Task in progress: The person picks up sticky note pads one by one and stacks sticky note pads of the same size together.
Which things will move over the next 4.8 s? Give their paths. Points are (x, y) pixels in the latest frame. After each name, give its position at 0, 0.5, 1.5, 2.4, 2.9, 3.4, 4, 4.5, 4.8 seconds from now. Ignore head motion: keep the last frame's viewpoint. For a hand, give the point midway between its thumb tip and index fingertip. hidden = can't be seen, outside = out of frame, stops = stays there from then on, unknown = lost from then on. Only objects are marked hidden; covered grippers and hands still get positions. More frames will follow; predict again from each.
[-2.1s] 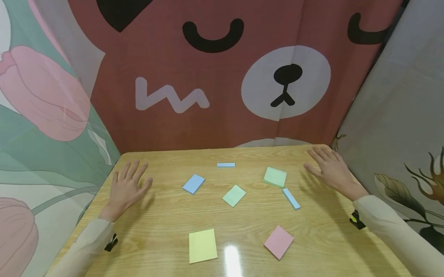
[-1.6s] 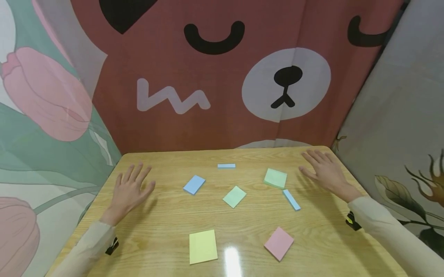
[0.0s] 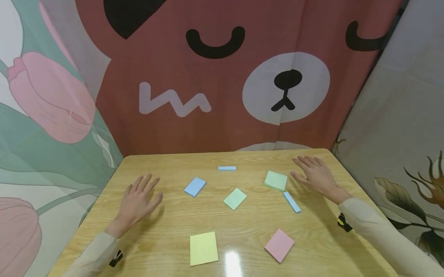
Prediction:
right hand: (295, 167) (293, 168) (290, 170) (281, 174) (277, 178) (276, 179) stops

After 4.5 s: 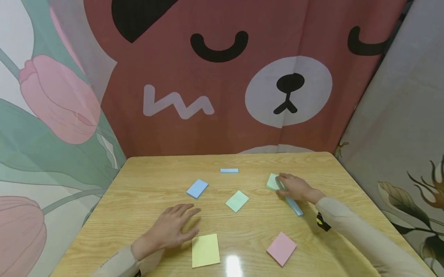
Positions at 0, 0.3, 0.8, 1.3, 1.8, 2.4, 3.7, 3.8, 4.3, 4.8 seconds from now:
yellow square sticky note pad: (206, 251) (206, 251) (206, 251) (206, 251) (206, 251) (206, 251) (206, 250) (206, 249) (207, 244) (208, 236)
left hand: (200, 219) (203, 222) (207, 233) (210, 240) (209, 243) (207, 247) (207, 251) (207, 250) (209, 245) (209, 237)

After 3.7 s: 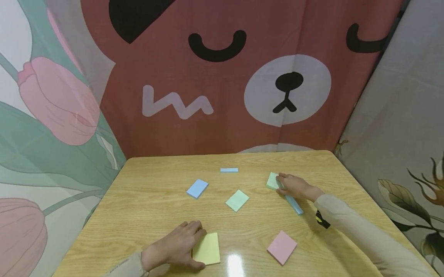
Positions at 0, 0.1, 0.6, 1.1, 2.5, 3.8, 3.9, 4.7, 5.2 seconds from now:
yellow square sticky note pad: (206, 249) (206, 249) (207, 244) (208, 236) (217, 222) stops
left hand: (207, 250) (207, 250) (209, 245) (209, 236) (219, 223) (219, 223) (219, 223) (213, 222) (209, 223)

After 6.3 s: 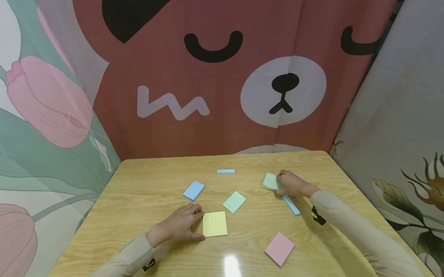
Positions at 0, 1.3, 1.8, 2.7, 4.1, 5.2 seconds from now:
thick green square sticky note pad: (273, 183) (268, 181) (264, 184) (256, 191) (243, 205) (229, 215)
right hand: (277, 186) (272, 182) (268, 185) (259, 193) (246, 206) (232, 216)

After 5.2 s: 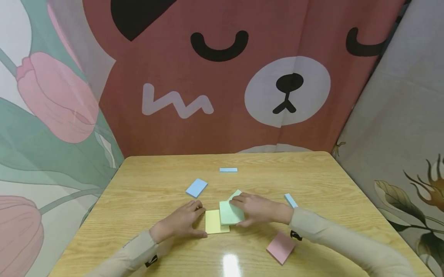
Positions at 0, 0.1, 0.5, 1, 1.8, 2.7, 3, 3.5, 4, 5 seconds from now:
thick green square sticky note pad: (232, 213) (230, 213) (227, 216) (220, 219) stops
right hand: (235, 214) (233, 214) (229, 217) (221, 219) (218, 221) (218, 223) (218, 222) (218, 222) (219, 222) (221, 218)

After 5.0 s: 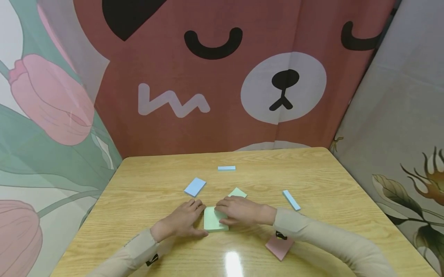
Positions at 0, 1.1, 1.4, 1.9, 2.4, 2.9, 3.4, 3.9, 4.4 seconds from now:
left hand: (209, 221) (209, 220) (209, 219) (208, 210) (205, 202) (204, 201) (204, 200) (203, 197) (203, 195)
right hand: (219, 217) (229, 219) (232, 219) (239, 220) (245, 222) (250, 224) (254, 225) (259, 229) (266, 229)

